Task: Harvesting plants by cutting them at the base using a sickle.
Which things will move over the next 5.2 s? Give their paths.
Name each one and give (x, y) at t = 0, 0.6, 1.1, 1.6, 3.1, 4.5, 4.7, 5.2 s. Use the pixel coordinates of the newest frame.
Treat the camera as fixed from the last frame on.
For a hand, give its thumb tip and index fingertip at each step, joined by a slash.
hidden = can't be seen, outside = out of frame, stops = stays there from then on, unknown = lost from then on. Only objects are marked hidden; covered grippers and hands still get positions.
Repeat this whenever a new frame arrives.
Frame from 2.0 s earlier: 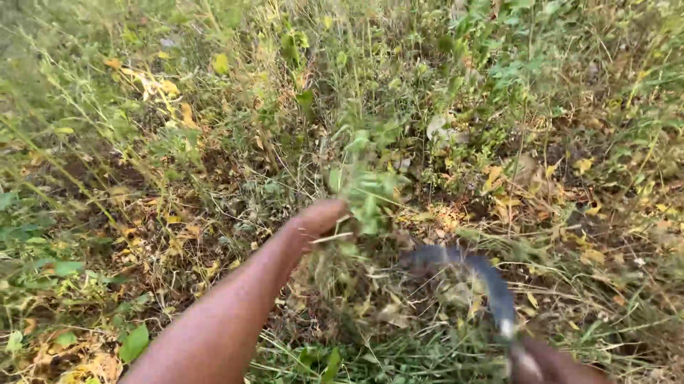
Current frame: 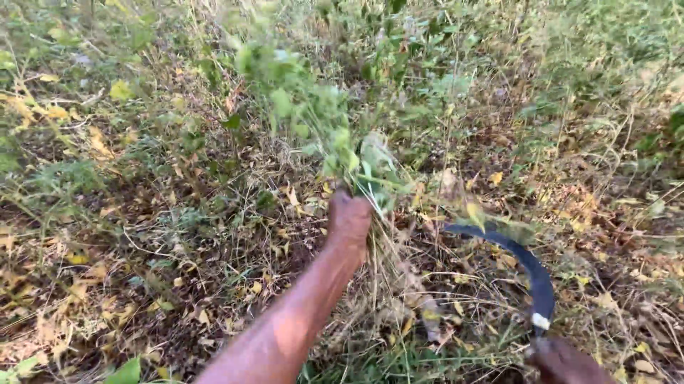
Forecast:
curved steel sickle: (540, 282) (468, 286) (451, 272) (440, 262) hidden (371, 213) (373, 209) (358, 235)
bunch of leafy green plants: (331, 149) (388, 161) (403, 180) (307, 122) (257, 139) (297, 143) (283, 149) (320, 152)
left hand: (370, 200)/(363, 191) (417, 226)/(408, 215) (423, 239)/(416, 230) (311, 174)/(310, 172) (285, 213)/(288, 210) (312, 205)/(314, 206) (304, 216)/(303, 216) (328, 218)/(314, 205)
right hand: (531, 348)/(534, 350) (464, 346)/(467, 346) unknown

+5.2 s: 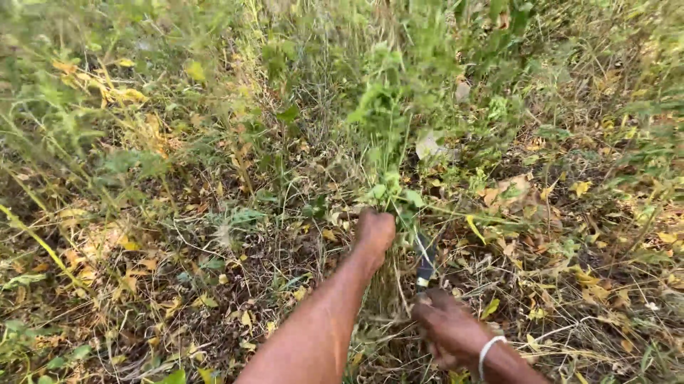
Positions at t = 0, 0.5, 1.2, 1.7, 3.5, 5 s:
curved steel sickle: (426, 254) (486, 279) (454, 248) hidden (389, 227) (347, 296)
bunch of leafy green plants: (385, 155) (375, 122) (407, 157) (470, 182) (237, 181) (287, 162)
left hand: (390, 228)/(373, 211) (382, 200)/(364, 192) (406, 229)/(405, 232) (445, 256)/(433, 251) (248, 260)/(247, 263) (283, 238)/(284, 245)
right hand: (416, 311)/(413, 315) (437, 348)/(432, 346) (426, 301)/(425, 297) (410, 337)/(428, 323) (351, 305)/(360, 305) (343, 354)/(349, 342)

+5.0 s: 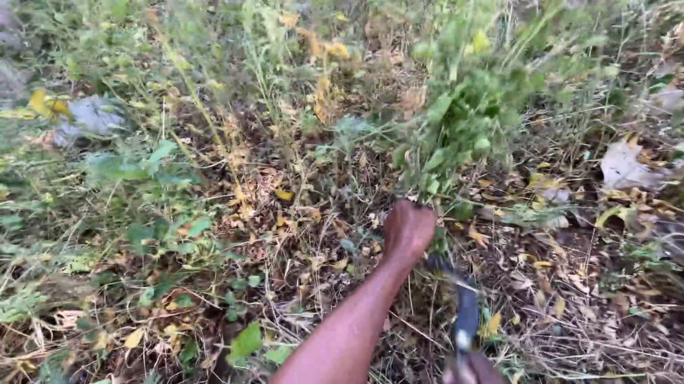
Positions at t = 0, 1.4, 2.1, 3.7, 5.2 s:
curved steel sickle: (467, 301) (431, 339) (398, 266) (452, 247) hidden
bunch of leafy green plants: (444, 144) (360, 175) (294, 189) (287, 145) (296, 165)
left hand: (418, 222)/(419, 230) (364, 250)/(366, 257) (327, 272)/(324, 285) (311, 219)/(307, 220) (305, 230)/(269, 206)
right hand: (454, 359)/(458, 348) outside/(444, 376) (393, 340)/(401, 336) (418, 309)/(425, 300) unknown

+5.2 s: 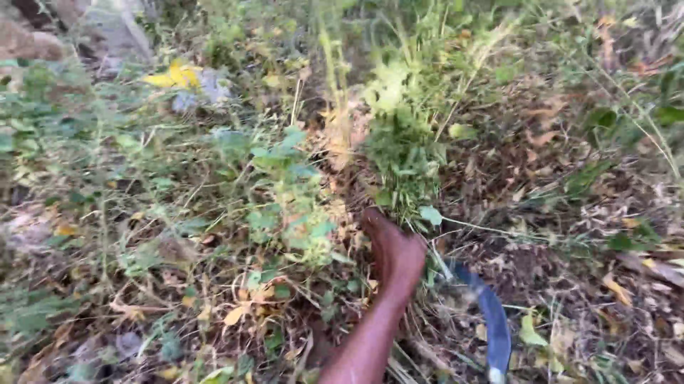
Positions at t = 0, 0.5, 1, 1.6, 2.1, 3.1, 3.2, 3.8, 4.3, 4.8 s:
curved steel sickle: hidden hidden (457, 272) (372, 186) (363, 201) (362, 237) (365, 240) (382, 241) (397, 243) (341, 219)
bunch of leafy green plants: (406, 160) (384, 164) (294, 175) (283, 178) (269, 195) (270, 178) (272, 180) (362, 140) (306, 161) (146, 214)
left hand: (402, 233)/(370, 199) (388, 231)/(389, 231) (335, 244)/(323, 240) (304, 266)/(299, 263) (308, 280)/(306, 279) (304, 264)/(299, 268) (306, 257)/(306, 257) (359, 237)/(353, 240) (317, 252)/(313, 244) (210, 304)/(212, 303)

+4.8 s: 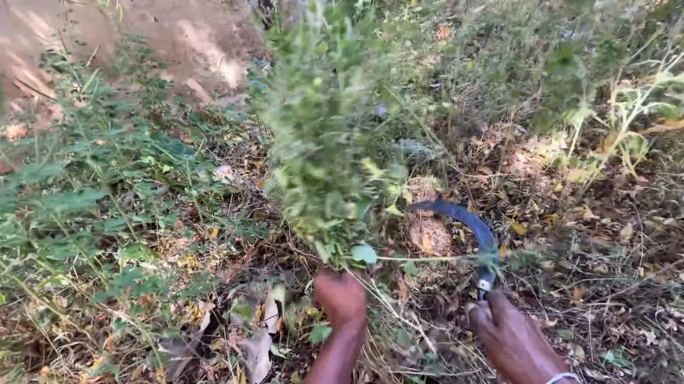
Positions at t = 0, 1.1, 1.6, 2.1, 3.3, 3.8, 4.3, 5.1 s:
curved steel sickle: (484, 237) (372, 285) (381, 296) (444, 292) (436, 252) (419, 275) (452, 297) (430, 264)
bunch of leafy green plants: (326, 187) (347, 187) (350, 187) (337, 129) (355, 159) (375, 167) (365, 141) (397, 159)
left hand: (350, 270)/(351, 270) (356, 261)/(325, 242) (361, 248)/(339, 239) (358, 185)/(350, 170) (382, 232)/(349, 212) (394, 229)/(390, 233) (387, 208)/(388, 204) (416, 218)/(409, 209)
right hand: (480, 305)/(485, 312) (371, 335)/(379, 328) (386, 359)/(385, 346) (465, 371)/(463, 357) (424, 309)/(428, 304) (414, 318)/(424, 319) (455, 363)/(458, 353) (424, 299)/(432, 300)

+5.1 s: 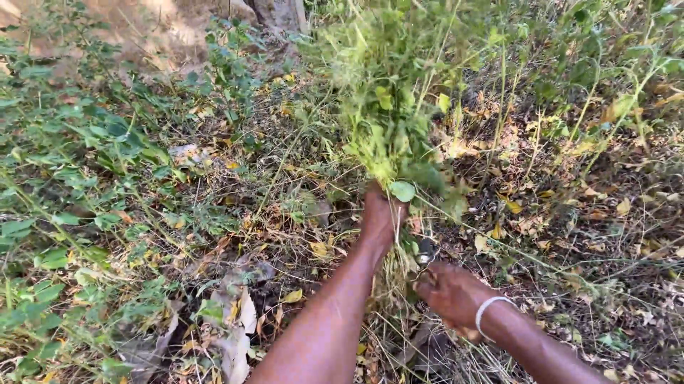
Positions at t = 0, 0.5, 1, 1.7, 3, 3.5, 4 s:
curved steel sickle: (425, 245) (481, 280) (566, 254) (519, 223) (532, 206) (514, 197) (499, 185)
bunch of leafy green plants: (387, 128) (374, 110) (431, 101) (469, 105) (428, 125) (424, 138) (433, 148)
left hand: (409, 194)/(401, 184) (396, 181)/(382, 161) (451, 183)/(447, 165) (456, 168)/(470, 172) (435, 211)/(414, 183) (424, 221)/(407, 201) (429, 226)/(419, 213)
right hand: (420, 284)/(429, 284) (484, 351)/(488, 347) (550, 330)/(551, 323) (500, 281)/(507, 278) (586, 269)/(571, 258) (562, 233)/(571, 249) (533, 225)/(553, 230)

